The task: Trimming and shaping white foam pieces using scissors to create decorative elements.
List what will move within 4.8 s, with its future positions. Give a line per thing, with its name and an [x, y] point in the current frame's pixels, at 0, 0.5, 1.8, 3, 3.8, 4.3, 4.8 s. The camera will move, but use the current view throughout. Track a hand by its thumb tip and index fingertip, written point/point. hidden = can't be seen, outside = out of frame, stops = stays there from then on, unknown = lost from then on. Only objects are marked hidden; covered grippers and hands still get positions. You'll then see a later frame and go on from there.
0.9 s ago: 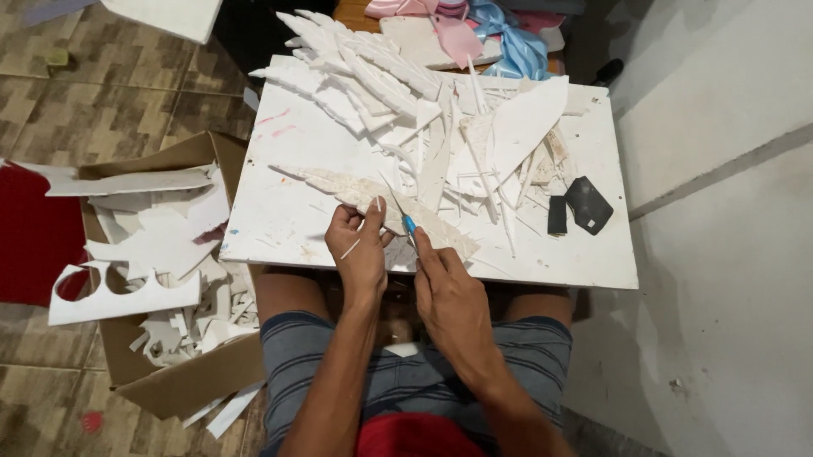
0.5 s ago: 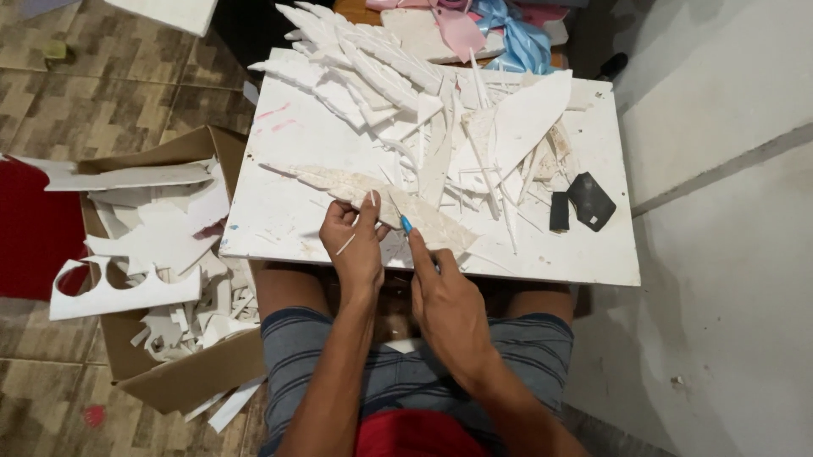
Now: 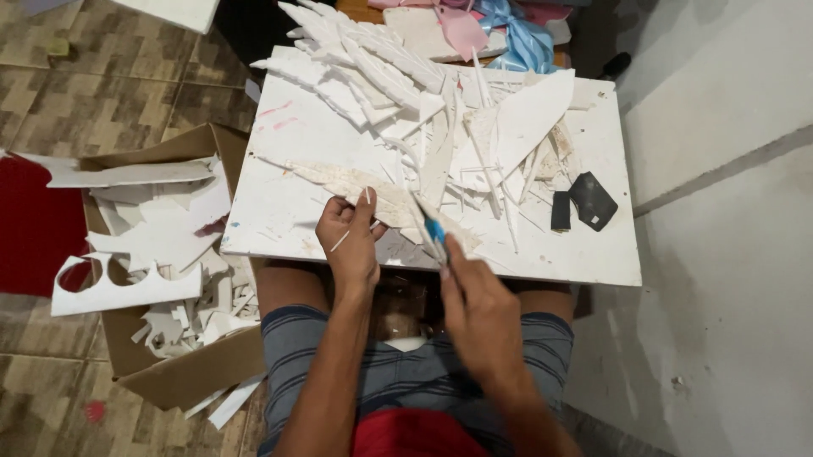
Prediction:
feather-shaped white foam piece: [373, 198] [382, 200] [394, 207] [415, 219] [398, 201] [397, 201] [407, 209]
blue utility knife: [433, 228] [426, 230] [477, 211] [466, 235] [429, 222] [426, 228] [426, 243]
left hand: [366, 192]/[363, 206] [372, 196]/[366, 201] [382, 197]/[374, 196] [426, 204]/[371, 181] [385, 194]/[381, 189] [383, 193]/[380, 190] [379, 192]/[373, 190]
right hand: [447, 274]/[449, 236] [434, 259]/[434, 228] [448, 238]/[484, 202] [449, 263]/[475, 225] [438, 247]/[438, 215] [434, 256]/[434, 226] [437, 273]/[435, 243]

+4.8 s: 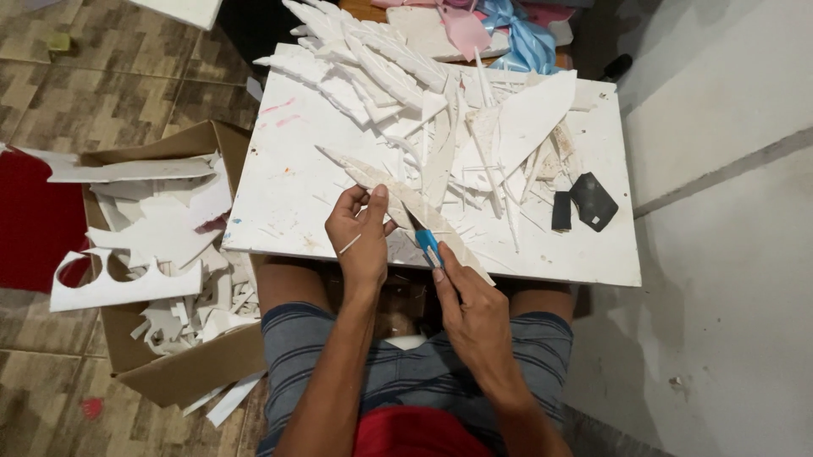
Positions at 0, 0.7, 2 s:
blue utility knife: [427, 242] [412, 211] [423, 220]
right hand: [438, 272]/[436, 242] [423, 248]/[418, 211] [431, 243]/[431, 213]

